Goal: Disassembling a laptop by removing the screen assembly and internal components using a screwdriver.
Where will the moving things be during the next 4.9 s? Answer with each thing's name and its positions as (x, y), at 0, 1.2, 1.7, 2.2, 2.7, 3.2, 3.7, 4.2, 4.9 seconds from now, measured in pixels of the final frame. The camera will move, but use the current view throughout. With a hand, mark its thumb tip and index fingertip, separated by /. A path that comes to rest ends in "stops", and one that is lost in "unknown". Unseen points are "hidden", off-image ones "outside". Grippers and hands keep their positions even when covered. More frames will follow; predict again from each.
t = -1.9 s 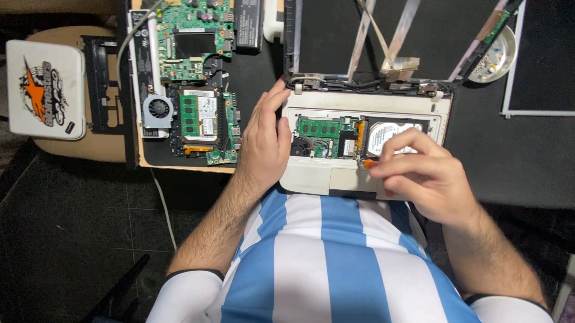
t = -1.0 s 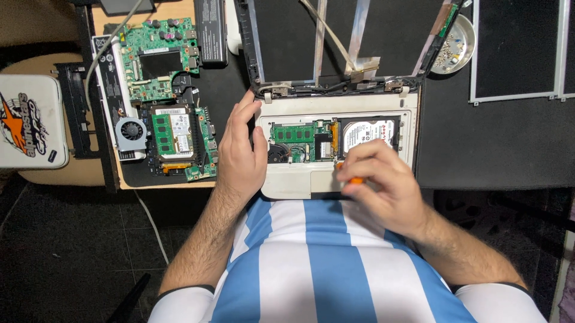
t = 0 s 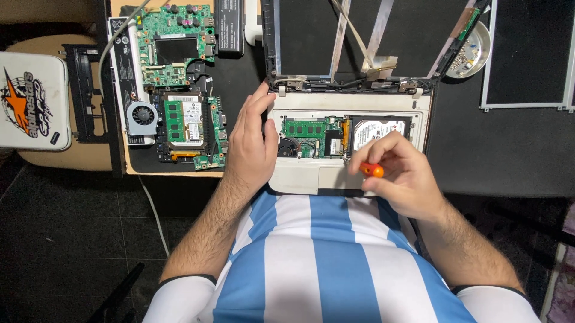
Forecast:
red and orange screwdriver: (367, 168) (366, 155) (371, 152) (440, 130) (535, 79) (516, 92) (486, 139) (439, 156) (437, 167)
right hand: (360, 183)/(371, 163) (380, 159)/(352, 138) (362, 160)/(361, 125) (456, 133)/(465, 112) (510, 63)/(522, 68) (499, 88)/(493, 91) (462, 127)/(465, 124) (415, 159)/(465, 143) (456, 181)/(447, 173)

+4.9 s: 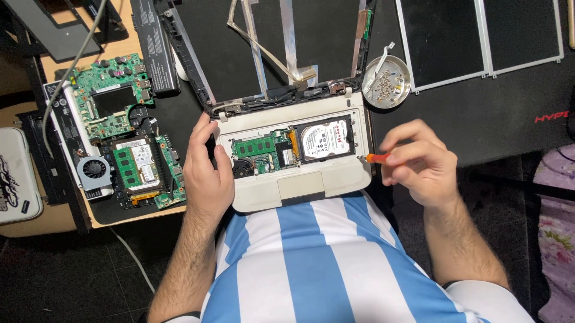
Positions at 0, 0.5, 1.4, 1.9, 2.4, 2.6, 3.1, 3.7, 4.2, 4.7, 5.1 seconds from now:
red and orange screwdriver: (378, 159) (381, 158) (383, 154) (388, 158) (384, 150) (386, 155) (394, 149) (445, 99) (453, 98) (287, 159) (271, 170)
right hand: (396, 168)/(389, 162) (389, 167)/(392, 153) (405, 152)/(381, 141) (398, 169)/(401, 152) (405, 147)/(379, 138) (390, 164)/(398, 147) (388, 148)/(388, 140) (422, 90)/(433, 91) (436, 90)/(444, 91) (280, 163)/(282, 144) (265, 172)/(262, 158)

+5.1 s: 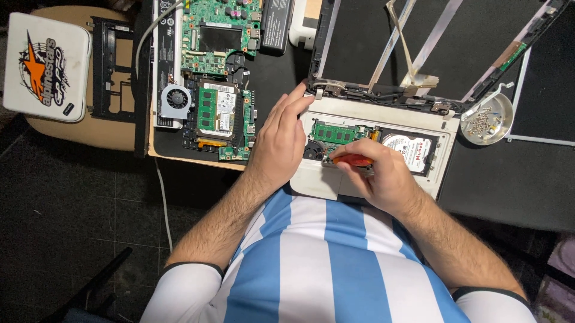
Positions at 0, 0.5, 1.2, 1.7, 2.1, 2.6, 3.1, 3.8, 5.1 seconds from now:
red and orange screwdriver: (349, 160) (350, 168) (347, 171) (346, 165) (343, 171) (345, 162) (344, 172) (347, 166) (429, 151)
right hand: (339, 159)/(347, 145) (340, 174)/(329, 155) (352, 176)/(335, 169) (355, 164)/(330, 157) (344, 176)/(328, 171) (352, 164)/(329, 155) (350, 176)/(335, 158) (354, 177)/(342, 152) (448, 157)/(449, 134)

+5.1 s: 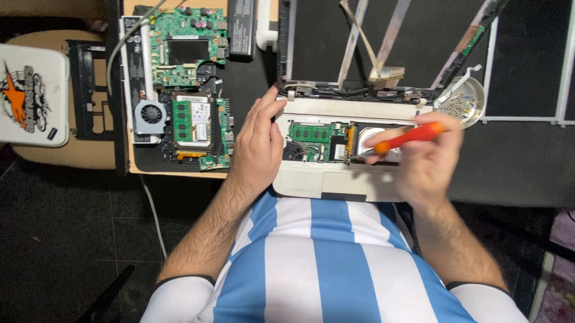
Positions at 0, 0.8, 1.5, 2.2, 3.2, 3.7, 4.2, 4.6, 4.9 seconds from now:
red and orange screwdriver: (402, 141) (475, 151) (449, 165) (446, 161) (448, 157) (449, 148) (456, 156) stops
right hand: (419, 145)/(420, 122) (452, 146)/(477, 137) (455, 175)/(460, 156) (466, 168)/(455, 156) (465, 161)/(452, 146) (468, 151)/(457, 115) (453, 158)/(449, 132) (454, 158)/(448, 134) (452, 158)/(444, 136)

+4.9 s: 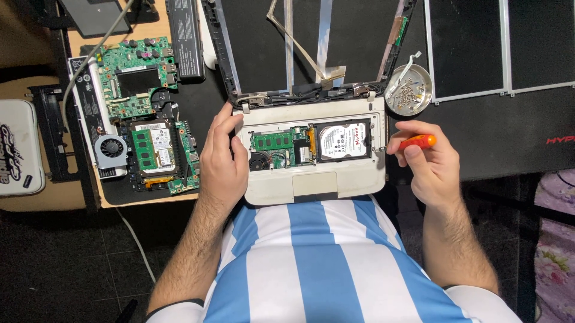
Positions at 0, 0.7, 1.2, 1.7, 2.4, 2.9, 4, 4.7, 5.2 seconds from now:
red and orange screwdriver: (411, 143) (409, 144) (438, 128) (480, 100) (408, 117) (402, 123) (405, 119) stops
right hand: (409, 145)/(399, 124) (407, 146)/(397, 127) (460, 129)/(450, 119) (459, 89)/(475, 93) (386, 118)/(411, 101) (386, 123)/(409, 108) (425, 117)/(412, 109) (425, 116)/(413, 110) (435, 110)/(405, 92)

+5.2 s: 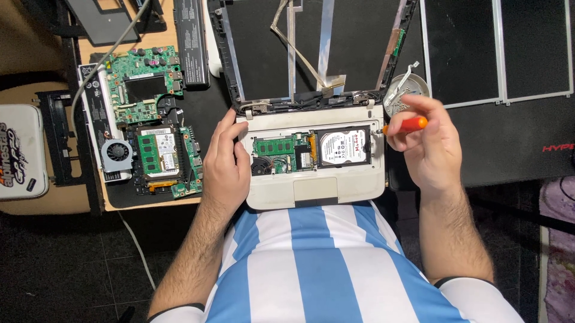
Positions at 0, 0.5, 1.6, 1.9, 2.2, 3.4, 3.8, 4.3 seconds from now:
right hand: (432, 118)/(404, 100) (391, 132)/(409, 117) (412, 122)/(413, 112) (407, 123)/(404, 109) (397, 132)/(414, 117) (408, 119)/(414, 106) (405, 120)/(413, 109) (402, 121)/(412, 111)

